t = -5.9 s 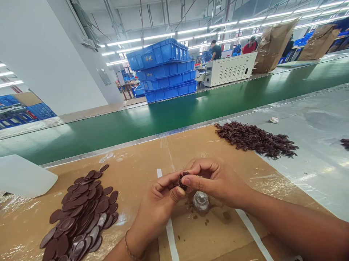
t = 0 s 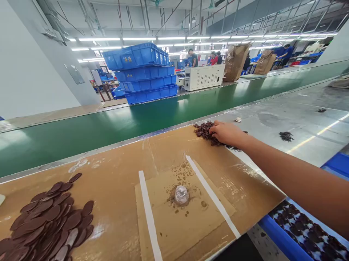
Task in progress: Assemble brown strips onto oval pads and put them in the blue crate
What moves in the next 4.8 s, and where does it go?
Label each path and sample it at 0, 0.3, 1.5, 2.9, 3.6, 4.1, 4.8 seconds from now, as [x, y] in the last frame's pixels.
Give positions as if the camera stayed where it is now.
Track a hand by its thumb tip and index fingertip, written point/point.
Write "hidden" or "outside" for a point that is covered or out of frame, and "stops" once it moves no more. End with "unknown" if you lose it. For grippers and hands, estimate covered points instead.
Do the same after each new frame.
brown oval pad: hidden hidden [134, 162] [132, 161] [134, 161] [161, 174] [162, 175]
brown oval pad: hidden hidden [134, 162] [132, 161] [134, 161] [161, 174] [162, 175]
small brown strip: hidden hidden [177, 186] [181, 188] [181, 185] [168, 166] [166, 170]
right hand: [208, 136]/[209, 133] [203, 127]/[201, 127] [181, 188]/[179, 191] [185, 192]/[185, 192] [184, 188]/[184, 188] [169, 165]/[168, 166] [167, 174]/[167, 173]

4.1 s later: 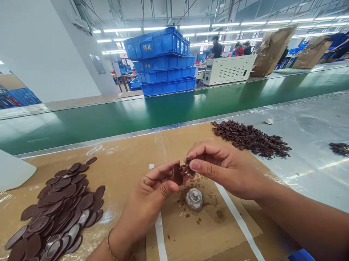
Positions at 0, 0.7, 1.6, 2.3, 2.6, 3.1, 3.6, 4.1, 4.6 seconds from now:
small brown strip: [188, 166] [184, 169] [178, 172] [179, 172] [179, 172] [178, 170] stops
left hand: [181, 182]/[181, 163] [178, 179]/[180, 164] [178, 179]/[181, 166] [176, 182]/[178, 168] [177, 182]/[180, 168] [175, 180]/[179, 168] [176, 179]/[178, 167] [175, 177]/[177, 166] [178, 177]/[180, 167]
right hand: [189, 165]/[188, 166] [185, 175]/[185, 174] [179, 181]/[183, 180] [179, 179]/[183, 182] [179, 179]/[184, 181] [177, 184]/[183, 177] stops

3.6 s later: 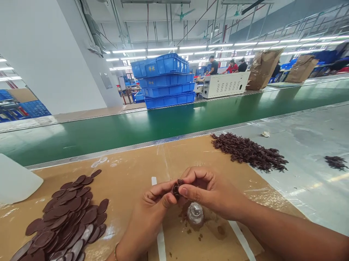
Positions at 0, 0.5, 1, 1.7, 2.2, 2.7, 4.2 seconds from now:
right hand: [179, 199]/[184, 191] [179, 202]/[184, 189] [179, 200]/[184, 191] [179, 201]/[185, 190] [178, 199]/[185, 191] [179, 194]/[185, 192] [178, 192]/[185, 193]

